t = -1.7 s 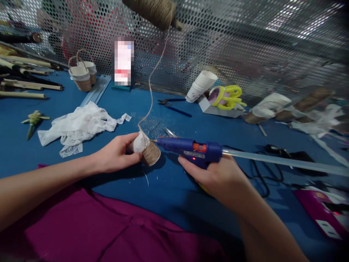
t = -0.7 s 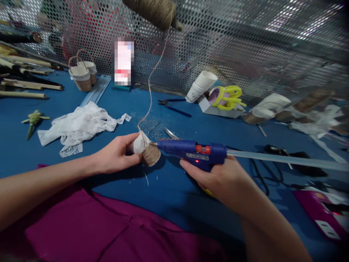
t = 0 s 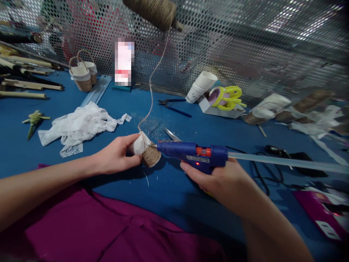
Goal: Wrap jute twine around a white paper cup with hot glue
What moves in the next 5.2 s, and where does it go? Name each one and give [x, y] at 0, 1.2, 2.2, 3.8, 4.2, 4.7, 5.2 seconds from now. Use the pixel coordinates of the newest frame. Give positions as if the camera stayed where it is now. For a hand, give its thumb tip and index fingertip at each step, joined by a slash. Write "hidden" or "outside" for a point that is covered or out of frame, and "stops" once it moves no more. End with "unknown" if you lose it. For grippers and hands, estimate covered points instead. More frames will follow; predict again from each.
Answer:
blue hot glue gun: [199, 155] [198, 152] [190, 162] hidden [191, 165] [197, 159] [196, 149]
right hand: [202, 165]/[179, 164] [193, 161]/[180, 162] [181, 168]/[178, 176] unknown

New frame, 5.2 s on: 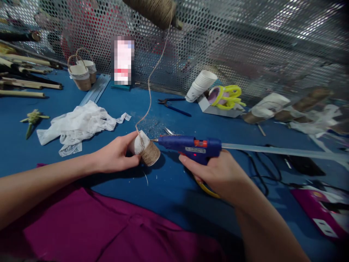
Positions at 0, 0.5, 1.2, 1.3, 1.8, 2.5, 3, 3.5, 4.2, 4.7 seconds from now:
twine-wrapped white paper cup: [147, 149] [147, 149] [147, 150] [147, 150] [147, 150] [147, 148] [147, 153] [152, 155] [154, 159] [155, 159]
blue hot glue gun: [195, 148] [197, 148] [197, 148] [197, 148] [201, 142] [190, 128] [193, 132] stops
jute twine strand: [149, 91] [149, 91] [149, 91] [149, 91] [149, 91] [149, 91] [150, 87] [161, 89] [168, 89] [170, 88]
left hand: [139, 157]/[144, 149] [139, 157]/[144, 147] [139, 157]/[143, 148] [139, 157]/[143, 148] [139, 157]/[143, 147] [139, 156]/[143, 147] [142, 159]/[147, 150] [144, 161]/[151, 145] [146, 165]/[156, 146] [147, 165]/[154, 149]
right hand: [180, 154]/[189, 166] [178, 158]/[193, 170] [179, 159]/[196, 168] [180, 158]/[198, 169] [182, 156]/[193, 168] [186, 127]/[195, 136] [136, 146]/[146, 143] [160, 135]/[160, 138] [165, 140]/[167, 145] [166, 140]/[168, 145]

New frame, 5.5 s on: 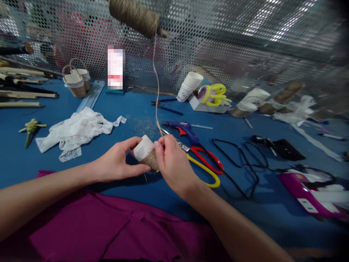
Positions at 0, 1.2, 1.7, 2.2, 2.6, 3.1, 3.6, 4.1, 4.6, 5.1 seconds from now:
left hand: [150, 168]/[150, 150] [129, 124]/[121, 143] [132, 128]/[126, 145] [150, 161]/[145, 152] [149, 167]/[146, 161] [149, 168]/[147, 162] [152, 170]/[149, 157] [144, 159]/[144, 161] [142, 160]/[143, 161] [139, 138]/[139, 148]
right hand: [158, 142]/[159, 147] [157, 143]/[157, 147] [156, 143]/[157, 148] [154, 144]/[155, 148] [153, 145]/[155, 148] [154, 143]/[155, 148] [154, 144]/[156, 149] [152, 144]/[154, 149] stops

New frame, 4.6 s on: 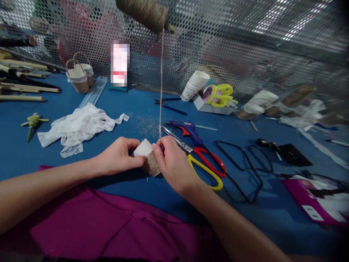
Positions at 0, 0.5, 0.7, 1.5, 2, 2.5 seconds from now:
jute twine strand: [162, 86] [160, 85] [161, 85] [159, 85] [152, 83] [162, 86]
left hand: [144, 159]/[145, 160] [142, 137]/[141, 146] [139, 133]/[135, 138] [150, 154]/[146, 156] [145, 160]/[145, 160] [148, 164]/[150, 162]
right hand: [155, 144]/[157, 149] [154, 145]/[156, 150] [155, 145]/[157, 150] [151, 145]/[153, 149] [148, 142]/[148, 141] [160, 86]/[154, 79]

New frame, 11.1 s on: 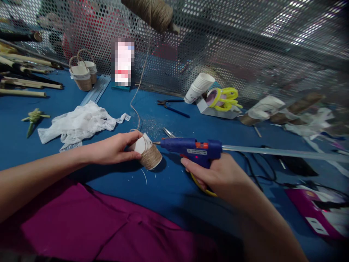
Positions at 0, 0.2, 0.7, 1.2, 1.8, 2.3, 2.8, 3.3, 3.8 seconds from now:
blue hot glue gun: [192, 150] [192, 148] [202, 125] [189, 128] [193, 131] stops
jute twine strand: [137, 90] [137, 90] [137, 90] [137, 90] [133, 86] [147, 89] [141, 88] [140, 87] [142, 86]
left hand: [143, 155]/[143, 149] [143, 156]/[143, 149] [142, 156]/[143, 149] [143, 156]/[144, 149] [143, 159]/[142, 154] [147, 162]/[150, 151] [146, 160]/[150, 151] stops

